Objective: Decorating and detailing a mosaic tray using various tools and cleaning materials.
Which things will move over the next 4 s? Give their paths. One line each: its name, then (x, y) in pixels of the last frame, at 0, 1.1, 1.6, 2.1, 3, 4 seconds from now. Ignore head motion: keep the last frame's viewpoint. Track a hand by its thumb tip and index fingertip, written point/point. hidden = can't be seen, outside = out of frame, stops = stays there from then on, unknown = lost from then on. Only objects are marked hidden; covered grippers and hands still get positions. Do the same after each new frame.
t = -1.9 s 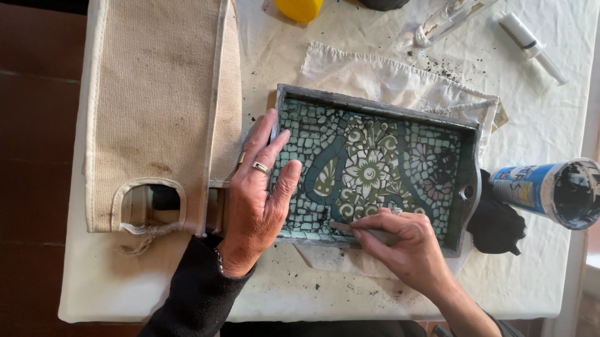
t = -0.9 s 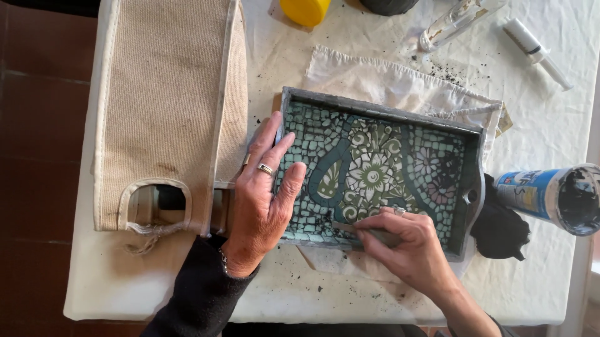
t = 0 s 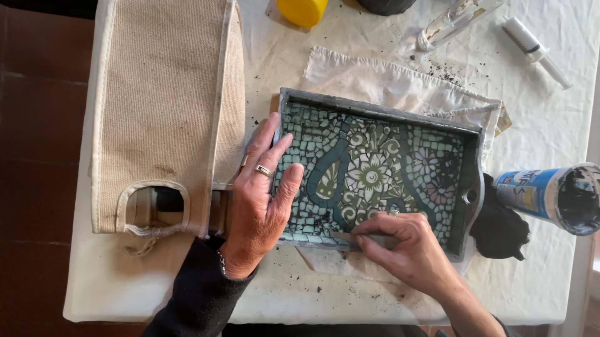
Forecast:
small flat metal scraper blade: (342, 236) (336, 230) (335, 229) (329, 225) (331, 215) (328, 222)
right hand: (362, 242)/(354, 236) (356, 237)/(347, 232) (354, 237)/(344, 231) (352, 235)/(343, 227) (350, 217)/(343, 214) (345, 228)/(334, 222)

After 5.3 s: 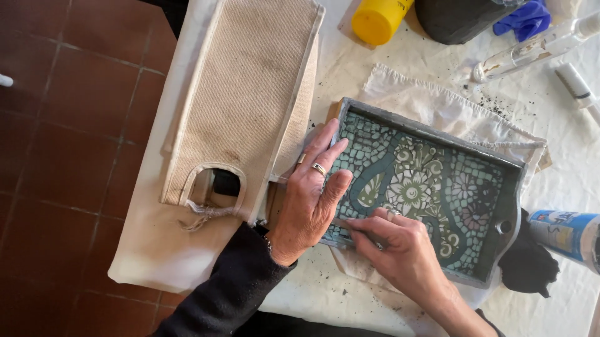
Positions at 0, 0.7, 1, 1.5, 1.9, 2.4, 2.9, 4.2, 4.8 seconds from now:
small flat metal scraper blade: (342, 223) (338, 225) (339, 225) (336, 221) (339, 223) (341, 216) (341, 209) (336, 200) (336, 204)
left hand: (350, 176)/(348, 141) (348, 176)/(347, 141) (347, 178)/(346, 141) (345, 176)/(347, 141) (345, 177)/(346, 141) (344, 177)/(347, 142) (332, 172)/(340, 133) stops
right hand: (357, 239)/(346, 226) (353, 240)/(344, 231) (355, 240)/(345, 231) (352, 237)/(342, 225) (356, 239)/(347, 227) (358, 234)/(349, 222) (356, 226)/(346, 215) (350, 218)/(345, 210) (351, 225)/(340, 213)

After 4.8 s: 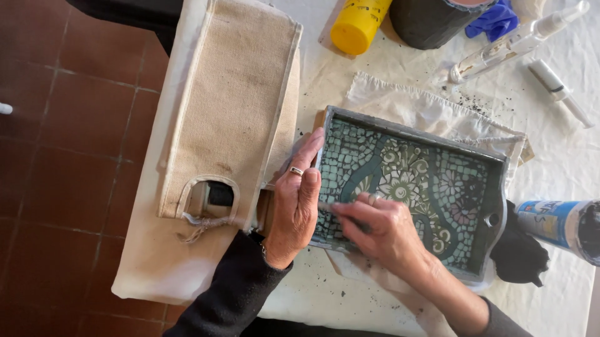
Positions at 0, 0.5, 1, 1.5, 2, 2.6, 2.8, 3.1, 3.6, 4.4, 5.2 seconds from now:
small flat metal scraper blade: (326, 207) (338, 217) (340, 213) (342, 214) (340, 212) (341, 210) (341, 201) (338, 213) stops
right hand: (341, 226)/(330, 215) (357, 230)/(350, 218) (358, 228)/(351, 216) (356, 228)/(353, 218) (351, 229)/(349, 216) (353, 229)/(352, 215) (352, 223)/(350, 208) (349, 231)/(345, 217) stops

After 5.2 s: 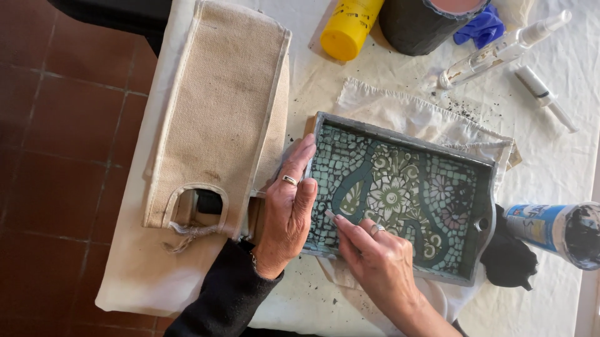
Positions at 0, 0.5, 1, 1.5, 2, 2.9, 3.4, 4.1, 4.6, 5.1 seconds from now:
small flat metal scraper blade: (331, 215) (332, 212) (327, 209) (329, 180) (325, 176) (315, 204) (318, 193) (324, 189) (322, 188) (321, 196)
left hand: (313, 181)/(315, 146) (313, 183)/(315, 148) (308, 183)/(313, 147) (299, 181)/(293, 140) (299, 182)/(293, 141) (291, 182)/(296, 143) (287, 181)/(288, 141) (292, 182)/(293, 143) (286, 179)/(291, 141) (291, 183)/(294, 145)
right hand: (344, 236)/(339, 220) (344, 232)/(340, 217) (340, 227)/(335, 212) (338, 199)/(334, 186) (333, 192)/(329, 180) (324, 222)/(318, 204) (328, 215)/(322, 197) (330, 207)/(324, 195) (333, 203)/(330, 195) (327, 212)/(324, 205)

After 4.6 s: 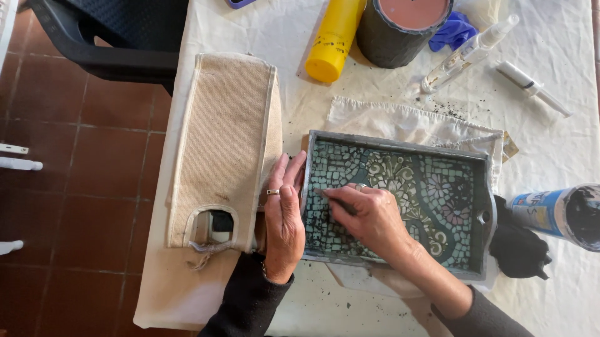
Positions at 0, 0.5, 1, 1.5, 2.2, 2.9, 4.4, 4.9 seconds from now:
small flat metal scraper blade: (320, 192) (320, 199) (316, 213) (313, 232) (310, 230) (312, 244) (322, 153) (326, 162)
left hand: (282, 186)/(284, 155) (286, 189)/(287, 157) (287, 190)/(287, 157) (286, 189)/(286, 156) (285, 189)/(284, 156) (288, 189)/(287, 155) (314, 195)/(291, 157) (315, 196)/(293, 158)
right hand: (331, 204)/(328, 197) (328, 213)/(324, 207) (329, 227)/(324, 222) (328, 244)/(323, 240) (327, 242)/(321, 238) (327, 250)/(325, 250) (330, 168)/(326, 153) (335, 174)/(332, 163)

